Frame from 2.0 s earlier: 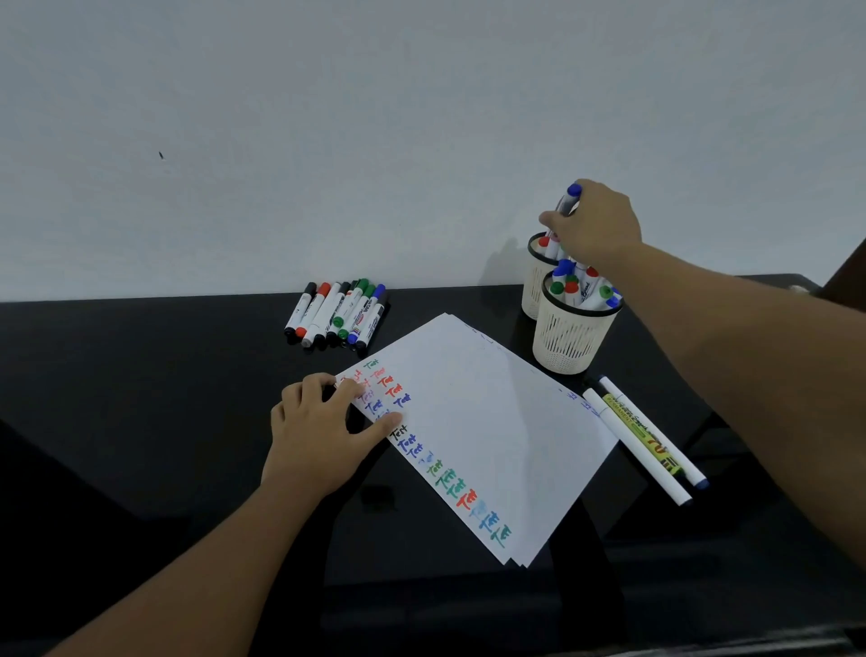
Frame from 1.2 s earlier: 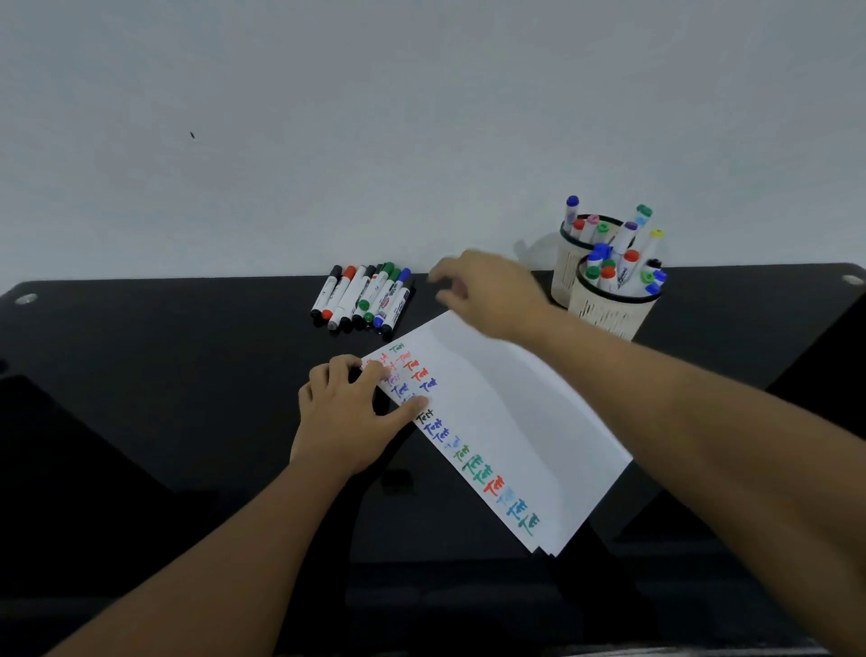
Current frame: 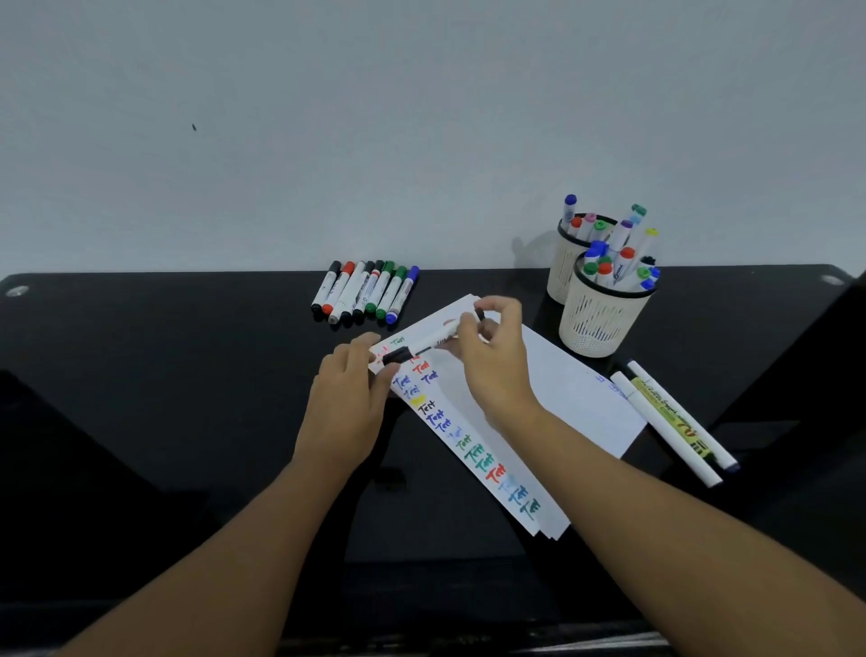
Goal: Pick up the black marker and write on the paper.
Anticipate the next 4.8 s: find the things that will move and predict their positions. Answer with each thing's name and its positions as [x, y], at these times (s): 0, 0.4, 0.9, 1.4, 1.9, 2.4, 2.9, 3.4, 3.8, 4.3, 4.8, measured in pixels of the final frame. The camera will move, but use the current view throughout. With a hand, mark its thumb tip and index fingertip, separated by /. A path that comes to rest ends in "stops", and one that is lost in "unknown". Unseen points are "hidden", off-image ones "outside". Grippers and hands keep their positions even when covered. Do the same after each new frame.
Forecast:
white marker with black cap: [433, 337] [433, 366] [431, 369] [439, 377] [436, 374] [437, 371] [436, 379] [463, 369] [476, 333] [482, 367] [473, 371]
left hand: [389, 364]/[380, 343] [394, 375]/[392, 365] [397, 375]/[396, 362] [402, 388]/[405, 371] [401, 386]/[402, 364] [398, 384]/[398, 368] [400, 389]/[402, 372] [386, 379]/[368, 358] [399, 382]/[390, 359] stops
right hand: [466, 316]/[473, 308] [421, 372]/[415, 351] [417, 370]/[422, 371] [418, 374]/[427, 373] [415, 370]/[419, 365] [419, 372]/[426, 372] [410, 380]/[415, 371] [468, 360]/[439, 347] [454, 337]/[446, 346] [451, 369]/[455, 373] [447, 372]/[449, 382]

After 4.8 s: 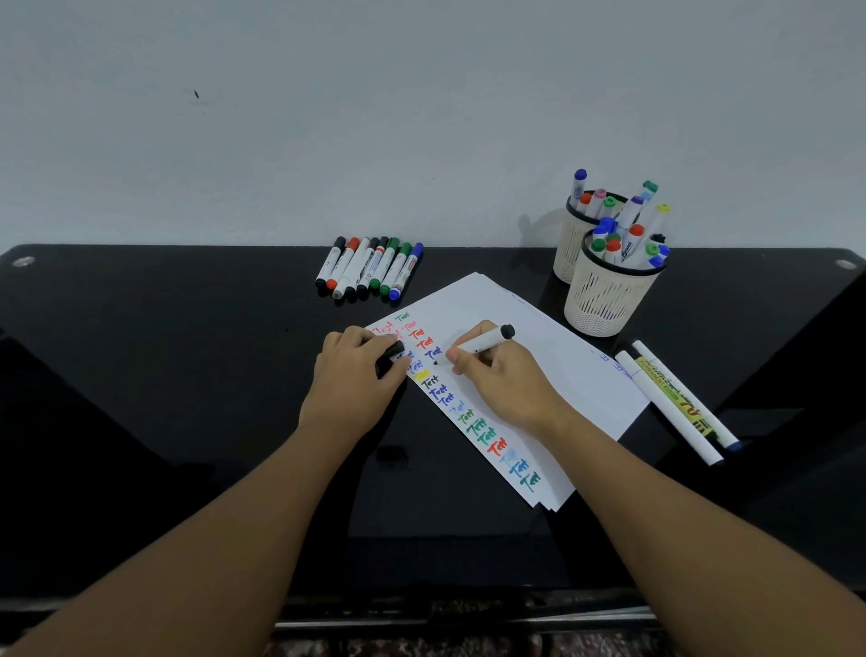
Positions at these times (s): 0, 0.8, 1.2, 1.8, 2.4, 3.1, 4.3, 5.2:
white marker with black cap: [478, 345] [485, 341] [486, 340] [492, 337] [480, 327] [470, 342] [450, 341] [482, 296]
left hand: [403, 354]/[394, 335] [403, 354]/[392, 333] [403, 355]/[392, 333] [402, 355]/[393, 334] [389, 351]/[390, 329] [390, 350]/[394, 332] [399, 357]/[388, 306] [413, 361]/[394, 340]
right hand: [451, 347]/[453, 356] [460, 342]/[463, 351] [460, 340]/[462, 351] [463, 339]/[471, 361] [478, 362]/[468, 297] [461, 344]/[452, 329] [436, 337]/[424, 309] [485, 296]/[466, 259]

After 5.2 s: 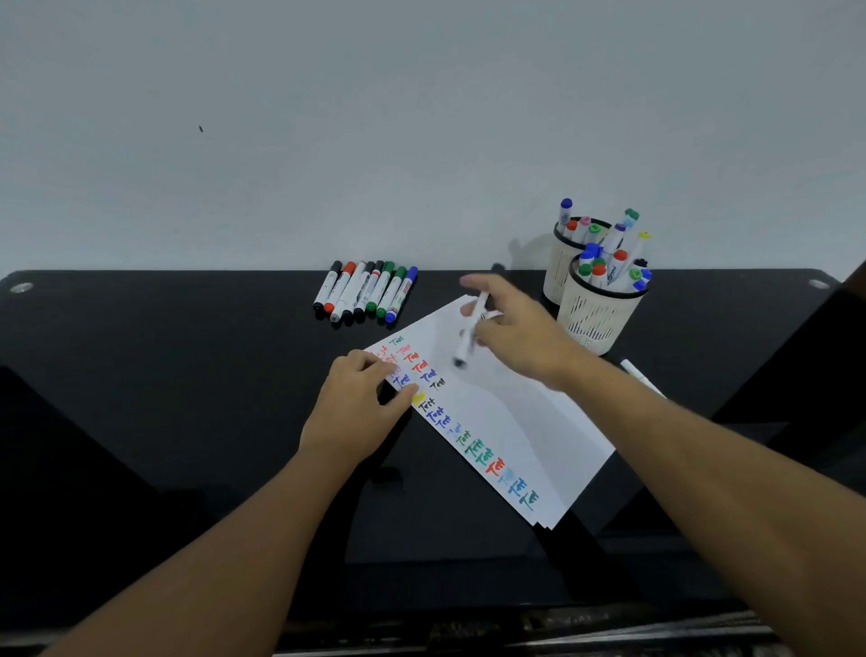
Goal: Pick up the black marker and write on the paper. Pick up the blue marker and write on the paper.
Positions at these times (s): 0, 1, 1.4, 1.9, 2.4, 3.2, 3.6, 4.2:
white marker with black cap: [475, 320] [582, 228] hidden hidden hidden hidden hidden hidden
blue-capped marker with red logo: [402, 295] [402, 295] [402, 295] [399, 293] [412, 299] [439, 352] [435, 367] [471, 364]
left hand: [409, 383]/[390, 362] [412, 385]/[392, 362] [412, 383]/[392, 360] [411, 382]/[392, 361] [412, 381]/[393, 362] [397, 370]/[394, 357] [399, 377]/[401, 362] [392, 377]/[382, 363]
right hand: [478, 320]/[459, 284] [589, 179]/[613, 182] [478, 223]/[483, 225] [418, 331]/[384, 313] [421, 322]/[399, 306] [453, 355]/[453, 340] [415, 367]/[412, 361] [473, 348]/[443, 344]

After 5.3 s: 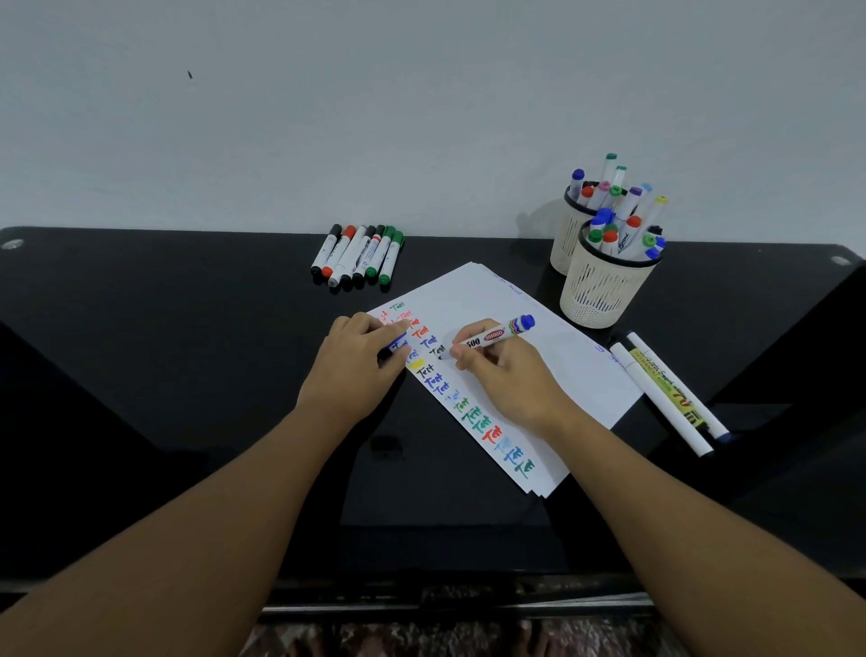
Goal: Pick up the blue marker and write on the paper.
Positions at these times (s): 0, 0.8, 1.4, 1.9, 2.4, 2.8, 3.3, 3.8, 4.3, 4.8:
blue-capped marker with red logo: [490, 337] [494, 337] [495, 337] [502, 334] [502, 337] [501, 327] [473, 338] [454, 349] [478, 348] [483, 350]
left hand: [400, 347]/[399, 321] [401, 346]/[400, 319] [401, 345]/[398, 318] [401, 345]/[398, 318] [388, 343]/[398, 318] [384, 339]/[393, 321] [396, 342]/[403, 325] [412, 357]/[418, 331] [413, 351]/[387, 273] [412, 362]/[404, 335]
right hand: [455, 345]/[453, 355] [462, 343]/[460, 348] [466, 341]/[464, 348] [468, 339]/[470, 349] [481, 336]/[469, 318] [488, 303]/[485, 282] [459, 341]/[454, 329] [441, 349]/[436, 334] [459, 344]/[429, 313] [452, 342]/[441, 319]

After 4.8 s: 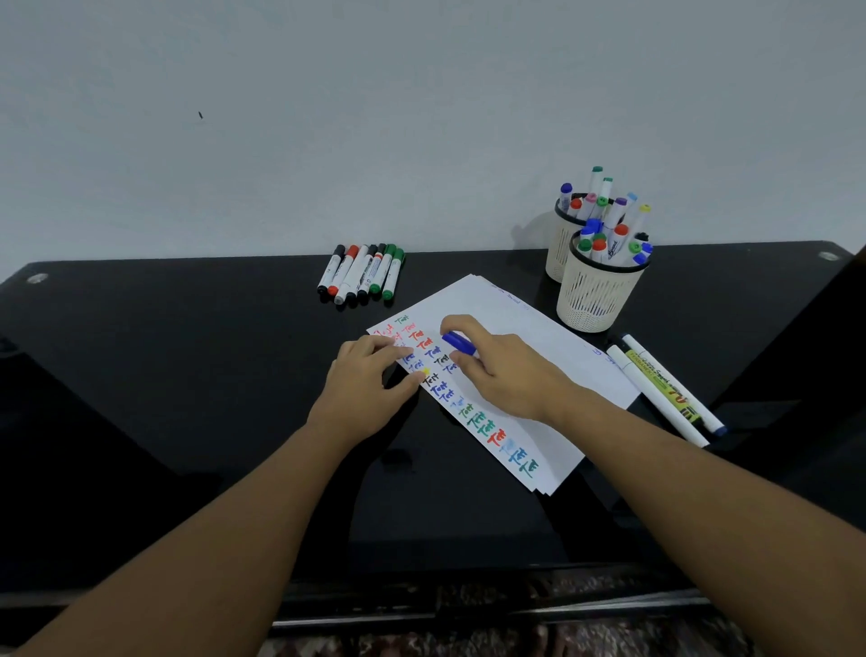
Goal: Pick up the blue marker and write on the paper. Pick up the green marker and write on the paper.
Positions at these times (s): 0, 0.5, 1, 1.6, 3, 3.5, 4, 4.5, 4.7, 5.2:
blue-capped marker with red logo: [484, 358] [491, 350] [496, 347] [504, 351] [612, 157] [619, 141] [599, 197] [589, 195] [586, 195] [576, 193]
right hand: [454, 351]/[443, 330] [462, 346]/[454, 323] [466, 337]/[456, 311] [490, 330]/[462, 296] [594, 166]/[607, 167] [598, 152]/[613, 146] [593, 179]/[606, 185] [565, 158]/[578, 164] [513, 180]/[520, 189] [415, 305]/[384, 278]

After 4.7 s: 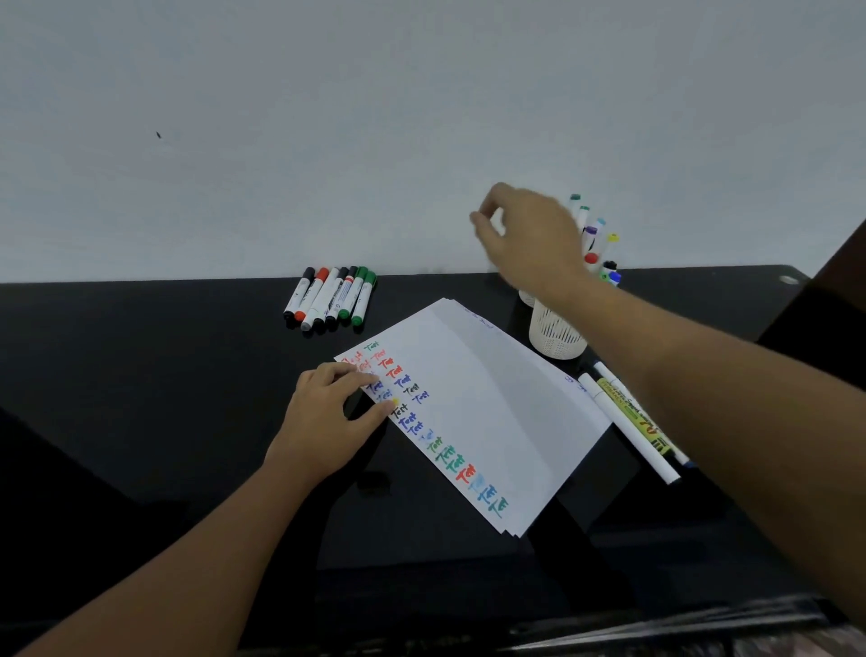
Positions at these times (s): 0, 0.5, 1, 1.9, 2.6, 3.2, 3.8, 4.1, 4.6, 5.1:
white marker with green cap: [364, 299] [364, 299] [367, 311] [410, 353] [414, 365] [413, 380] [421, 384] [442, 349] [480, 362] [470, 385]
left hand: [388, 402]/[376, 376] [384, 400]/[372, 375] [386, 399]/[374, 375] [374, 387]/[371, 393] [369, 387]/[370, 384] [376, 388]/[373, 388] [379, 394]/[378, 389] [366, 394]/[355, 389] [387, 402]/[387, 380] [391, 405]/[386, 382]
right hand: [480, 210]/[487, 218] [384, 333]/[352, 305] [383, 333]/[351, 312] [390, 352]/[381, 361] [392, 363]/[423, 297] [390, 378]/[384, 373] [396, 389]/[413, 380] [450, 351]/[419, 344] [455, 351]/[440, 358] [440, 389]/[441, 392]

